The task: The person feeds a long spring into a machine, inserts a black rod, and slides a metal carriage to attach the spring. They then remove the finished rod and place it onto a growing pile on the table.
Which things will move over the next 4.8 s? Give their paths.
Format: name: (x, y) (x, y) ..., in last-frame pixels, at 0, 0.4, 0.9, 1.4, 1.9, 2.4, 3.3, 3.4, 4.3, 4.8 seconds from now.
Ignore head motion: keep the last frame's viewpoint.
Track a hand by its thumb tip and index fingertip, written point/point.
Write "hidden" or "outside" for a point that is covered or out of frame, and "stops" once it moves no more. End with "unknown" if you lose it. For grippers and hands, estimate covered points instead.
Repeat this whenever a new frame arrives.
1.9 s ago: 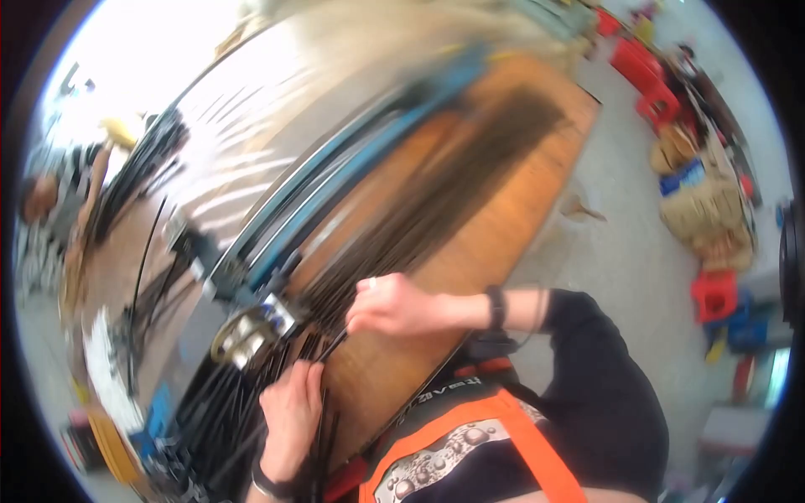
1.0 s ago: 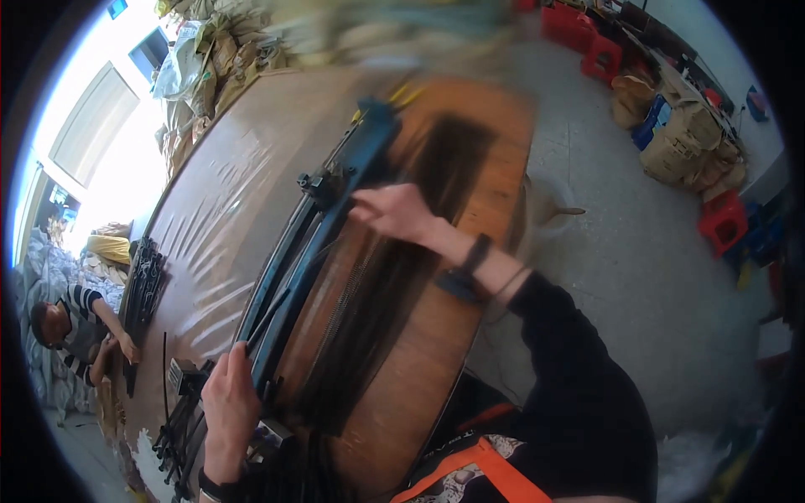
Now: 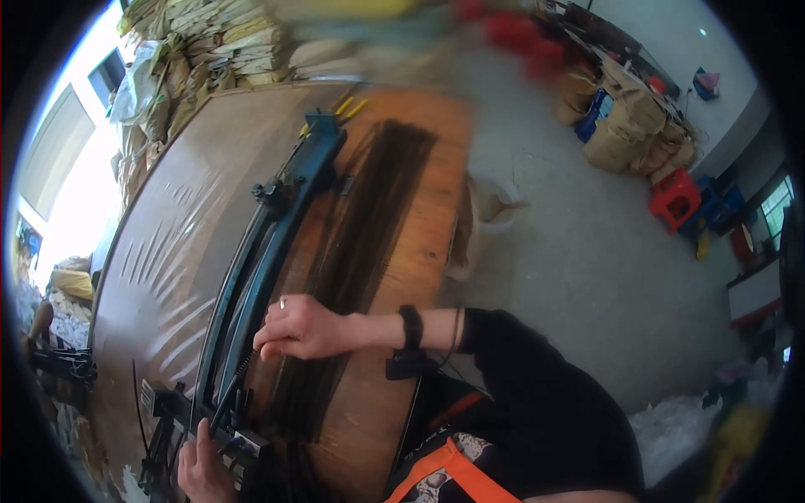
black rod with handle: (208, 434) (224, 468) outside outside outside outside outside outside (201, 491) (162, 464)
long coil spring: (268, 346) (261, 396) (200, 376) (134, 423) (169, 407) (213, 378) (209, 393) (213, 388) hidden hidden
left hand: (207, 450)/(197, 423) (230, 470)/(223, 447) (181, 500)/(166, 489) outside outside (204, 444)/(202, 450) (206, 448)/(204, 456) (207, 446)/(206, 455) (209, 442)/(208, 451) (200, 492)/(195, 490)
right hand: (264, 361)/(258, 348) (260, 408)/(243, 395) (238, 336)/(226, 336) (184, 434)/(182, 432) (193, 396)/(195, 393) (229, 308)/(232, 304) (225, 320)/(228, 317) (230, 321)/(226, 322) (277, 395)/(265, 380) (332, 414)/(320, 419)

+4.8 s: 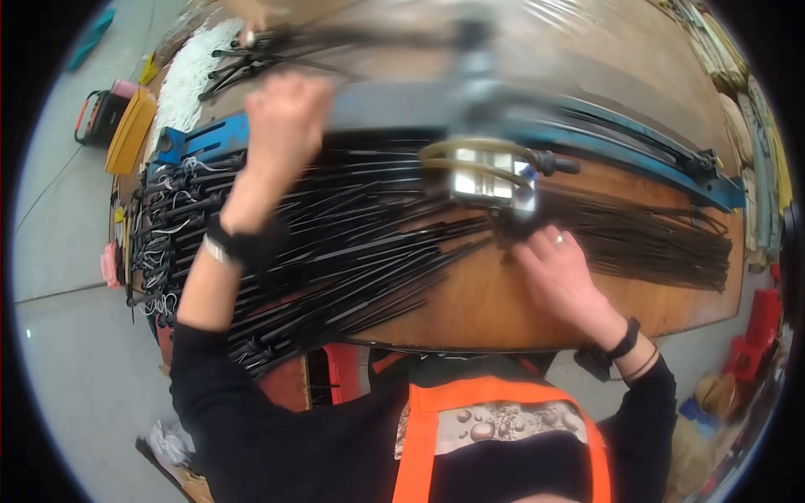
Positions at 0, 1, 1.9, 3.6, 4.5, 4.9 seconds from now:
black rod with handle: hidden (345, 291) (412, 220) (398, 141) (205, 143) (279, 116)
long coil spring: hidden (608, 264) (608, 231) (562, 184) (363, 68) (498, 107)
left hand: (324, 103)/(325, 94) (446, 255)/(442, 239) (428, 237)/(446, 218) (417, 147)/(460, 134) (219, 134)/(218, 114) (355, 106)/(360, 97)
right hand: (531, 266)/(526, 256) (514, 233)/(512, 235) (553, 227)/(586, 190) (540, 177)/(556, 144) (398, 92)/(409, 89) (590, 122)/(590, 122)

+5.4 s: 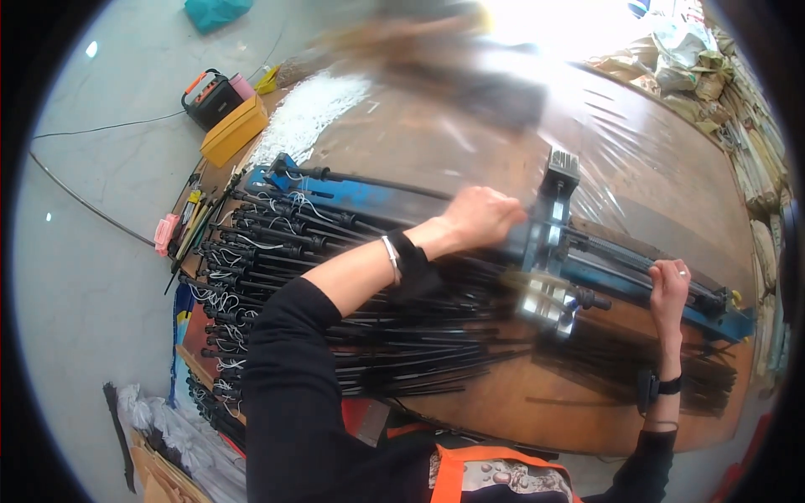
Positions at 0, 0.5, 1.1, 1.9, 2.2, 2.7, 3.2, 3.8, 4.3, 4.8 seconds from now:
black rod with handle: (409, 189) (432, 193) (444, 182) hidden hidden hidden hidden (468, 119) stops
black rod with handle: hidden hidden hidden hidden (387, 363) (392, 365) (429, 311) (579, 263) (521, 224) (476, 220)
long coil spring: (591, 245) (577, 233) hidden hidden hidden hidden hidden hidden hidden hidden
long coil spring: hidden hidden hidden hidden hidden (619, 368) (623, 364) (656, 348) (654, 325) (642, 310)
left hand: (521, 218)/(504, 214) (506, 212)/(499, 212) (508, 203)/(505, 199) (490, 333)/(480, 328) (500, 335)/(490, 325) (529, 355)/(516, 346) (511, 346)/(528, 339) (603, 288)/(629, 290) (565, 254)/(596, 252) (509, 241)/(547, 234)
right hand: (654, 266)/(657, 271) (619, 301)/(622, 277) (586, 320)/(592, 311) (559, 346)/(554, 342) (562, 340)/(561, 338) (570, 352)/(564, 345) (596, 354)/(610, 334) (648, 329)/(664, 308) (645, 328)/(655, 305) (636, 308)/(641, 302)

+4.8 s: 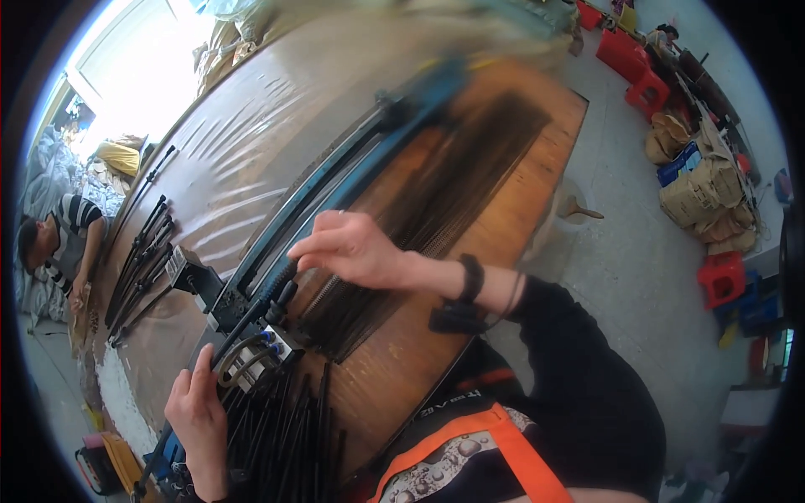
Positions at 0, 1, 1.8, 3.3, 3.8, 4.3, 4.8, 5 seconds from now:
black rod with handle: (201, 371) (218, 401) (148, 406) (179, 385) (184, 383) (189, 372) (197, 368) (185, 326)
long coil spring: (308, 251) (307, 298) (215, 227) (243, 262) (245, 267) (228, 284) hidden hidden
left hand: (202, 376)/(200, 344) (228, 405)/(226, 381) (151, 403)/(139, 391) (203, 336)/(200, 343) (209, 328)/(206, 338) (204, 324)/(201, 334) (216, 323)/(212, 327) (228, 270)/(227, 262)
right hand: (302, 260)/(297, 251) (313, 294)/(310, 288) (267, 245)/(258, 242) (292, 202)/(301, 199) (290, 205)/(296, 204) (312, 264)/(290, 263) (329, 315)/(307, 297) (366, 340)/(337, 324)

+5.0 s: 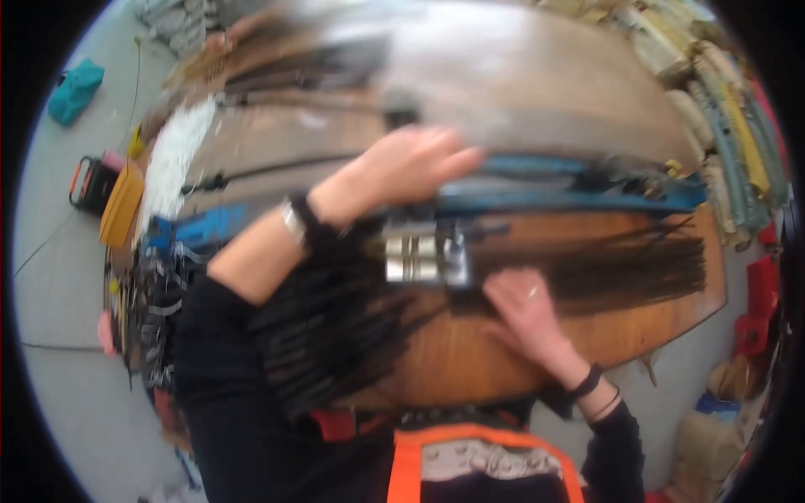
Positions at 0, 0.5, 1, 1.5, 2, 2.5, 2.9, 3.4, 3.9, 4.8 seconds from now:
black rod with handle: (327, 160) (267, 164) (273, 148) stops
black rod with handle: hidden hidden hidden hidden (358, 327) (415, 329) (408, 317) (452, 181) (447, 178) (338, 177)
long coil spring: hidden hidden hidden hidden (541, 294) (531, 306) (527, 285) (595, 214) (605, 211) (562, 218)
left hand: (447, 163)/(452, 156) (268, 164)/(258, 163) (264, 292)/(255, 288) (276, 306)/(269, 305) (405, 323)/(411, 304) (432, 327)/(440, 309) (410, 321)/(433, 298) (454, 192)/(494, 175) (470, 201)/(506, 184) (445, 210)/(493, 188)
right hand: (484, 322)/(484, 291) (492, 308)/(485, 295) (493, 294)/(492, 288) (490, 302)/(491, 302) (458, 314)/(456, 306) (462, 328)/(467, 321) (462, 321)/(465, 300) (588, 216)/(601, 190) (626, 211)/(628, 213) (574, 256)/(585, 217)

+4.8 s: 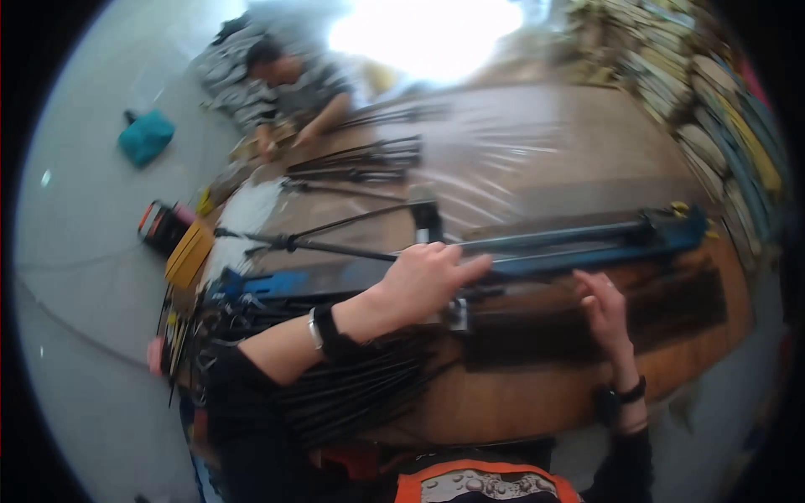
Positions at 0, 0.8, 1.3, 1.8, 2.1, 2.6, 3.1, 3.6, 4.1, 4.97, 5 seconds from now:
black rod with handle: (371, 255) (331, 278) (331, 277) (269, 271) (268, 276) (324, 267) (313, 270) (342, 264) (346, 268) (307, 246) (307, 246)
long coil spring: (553, 277) (522, 275) (483, 249) (388, 222) (372, 228) (475, 246) (473, 243) (468, 239) hidden hidden hidden
left hand: (451, 279)/(486, 258) (417, 293)/(454, 265) (374, 284)/(398, 259) (270, 276)/(266, 262) (271, 280)/(268, 269) (368, 263)/(371, 258) (397, 258)/(389, 258) (392, 254)/(383, 259) (392, 257)/(383, 261) (360, 354)/(350, 352) (359, 353)/(349, 352)
right hand: (567, 308)/(576, 272) (533, 287)/(537, 271) (540, 270)/(534, 258) (412, 240)/(410, 235) (392, 248)/(395, 248) (542, 230)/(542, 230) (540, 232)/(544, 233) (515, 277)/(507, 260) (496, 297)/(494, 284) (499, 353)/(487, 343) (499, 354)/(486, 344)

